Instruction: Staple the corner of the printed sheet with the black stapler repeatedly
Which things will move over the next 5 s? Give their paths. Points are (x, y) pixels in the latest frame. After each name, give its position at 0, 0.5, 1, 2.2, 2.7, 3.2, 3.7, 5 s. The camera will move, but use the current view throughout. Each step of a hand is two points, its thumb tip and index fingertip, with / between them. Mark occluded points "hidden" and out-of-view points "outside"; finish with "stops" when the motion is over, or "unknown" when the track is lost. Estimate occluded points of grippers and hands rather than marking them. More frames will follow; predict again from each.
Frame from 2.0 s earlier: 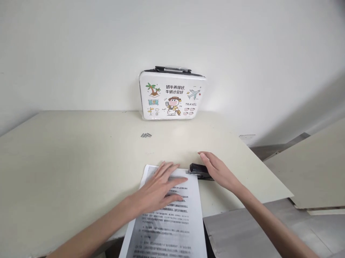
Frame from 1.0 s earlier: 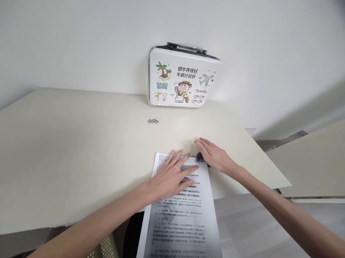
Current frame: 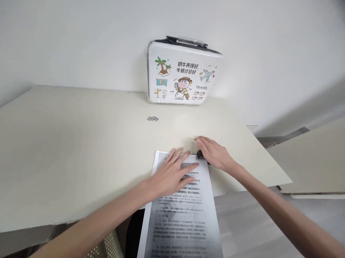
black stapler with orange button: (201, 156) (200, 156) (197, 156) hidden (254, 152) (202, 137) (177, 134) (177, 136)
printed paper sheet: (180, 205) (180, 205) (180, 205) (204, 161) (228, 143) stops

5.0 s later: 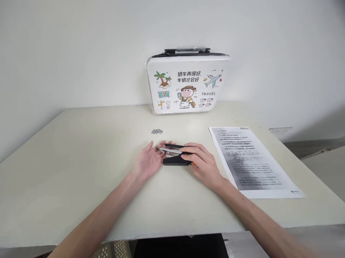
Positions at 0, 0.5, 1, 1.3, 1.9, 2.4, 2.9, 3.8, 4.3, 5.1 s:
black stapler with orange button: (177, 155) (188, 145) (184, 149) (165, 146) (147, 140) (145, 138) (139, 130) (134, 131) stops
printed paper sheet: (250, 159) (250, 159) (250, 159) (250, 159) (250, 159) (250, 159) (250, 159) (250, 159) (243, 158) (183, 187)
strip of metal staples: hidden hidden hidden hidden (159, 160) (193, 158) (279, 159) (282, 160) stops
left hand: (155, 140)/(166, 143) (158, 145)/(160, 137) (168, 150)/(165, 152) (170, 155)/(166, 161) (154, 145)/(162, 147) (172, 149)/(176, 145) (162, 130)/(164, 133) (159, 153)/(159, 154) (160, 157)/(154, 164) (175, 171)/(176, 153)
right hand: (193, 158)/(181, 161) (193, 149)/(195, 144) (185, 152)/(190, 147) (170, 149)/(171, 144) (164, 156)/(164, 150) (196, 163)/(197, 160) (281, 163)/(281, 163) (294, 170)/(292, 166) (269, 173)/(275, 160) (208, 211)/(198, 186)

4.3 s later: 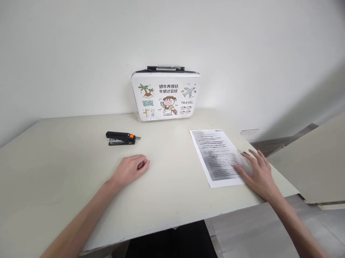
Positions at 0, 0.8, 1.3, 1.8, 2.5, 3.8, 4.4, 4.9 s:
black stapler with orange button: (121, 138) (121, 138) (121, 138) (121, 141) (175, 158) (189, 161) stops
printed paper sheet: (218, 156) (168, 187) (119, 202) (111, 194) stops
strip of metal staples: hidden hidden hidden hidden (139, 140) (139, 140) (153, 148) (167, 156)
left hand: (147, 162)/(140, 169) (160, 172)/(161, 157) (117, 187)/(125, 172) (119, 142)/(121, 137) (172, 160)/(168, 156) (159, 156)/(157, 155) (146, 137)/(144, 139) (169, 158)/(172, 153)
right hand: (237, 166)/(241, 155) (189, 204)/(180, 182) (194, 159)/(190, 160) (191, 148)/(189, 150) (192, 144)/(190, 148) (195, 145)/(190, 150) stops

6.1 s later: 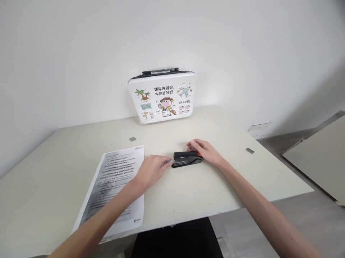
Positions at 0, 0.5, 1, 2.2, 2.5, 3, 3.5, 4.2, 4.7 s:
black stapler with orange button: (187, 158) (186, 159) (187, 159) (186, 160) (185, 160) (187, 160) (185, 160) (180, 161) (181, 162)
printed paper sheet: (114, 189) (114, 189) (114, 189) (116, 192) (125, 199) (151, 216) (153, 215) (164, 215) (164, 215)
left hand: (170, 163)/(173, 165) (169, 164)/(170, 163) (165, 171)/(167, 164) (131, 146)/(134, 147) (137, 155)/(136, 154) (160, 165)/(160, 161) (165, 183)/(170, 172) (175, 189)/(178, 173) unknown
right hand: (190, 141)/(188, 148) (190, 141)/(188, 148) (187, 145)/(184, 151) (185, 147)/(185, 153) (185, 146)/(185, 154) (184, 147)/(184, 155) (181, 148)/(182, 156) (170, 146)/(171, 153) (169, 145)/(172, 154)

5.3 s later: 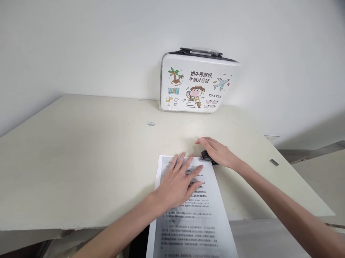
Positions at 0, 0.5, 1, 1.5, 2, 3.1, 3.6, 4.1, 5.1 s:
black stapler with orange button: (208, 157) (202, 156) (206, 154) (217, 159) (227, 157) (245, 151) (243, 148) (238, 143) (183, 144)
printed paper sheet: (189, 206) (189, 206) (189, 206) (167, 210) (172, 201) (246, 157) stops
left hand: (202, 184)/(205, 168) (202, 183)/(204, 167) (198, 181)/(202, 166) (178, 179)/(185, 170) (156, 197)/(168, 179) (224, 148)/(228, 143) (198, 142)/(201, 143) (168, 139)/(171, 141) (172, 149)/(170, 141)
right hand: (201, 138)/(195, 145) (198, 142)/(194, 146) (204, 138)/(196, 147) (223, 163)/(219, 158) (232, 161)/(227, 162) (251, 158)/(248, 150) (249, 154)/(244, 153) (243, 146)/(236, 145) (197, 137)/(190, 138)

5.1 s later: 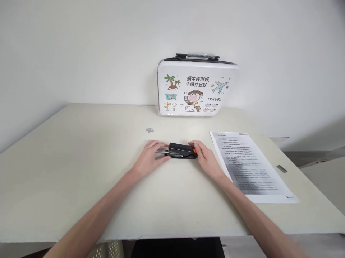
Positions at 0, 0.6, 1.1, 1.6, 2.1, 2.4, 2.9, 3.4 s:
black stapler with orange button: (181, 151) (182, 150) (179, 155) (179, 156) (177, 157) (181, 151) (187, 147) (172, 144)
left hand: (170, 157)/(168, 148) (146, 133)/(158, 137) (150, 142)/(165, 143) (148, 142)/(164, 144) (147, 142)/(164, 144) (154, 142)/(163, 145) (169, 154)/(169, 141) (159, 147)/(159, 150)
right hand: (195, 144)/(189, 145) (189, 154)/(187, 150) (190, 156)/(183, 158) (187, 158)/(181, 161) (187, 159)/(180, 163) (197, 155)/(187, 156) (195, 153)/(193, 148) (172, 147)/(177, 143)

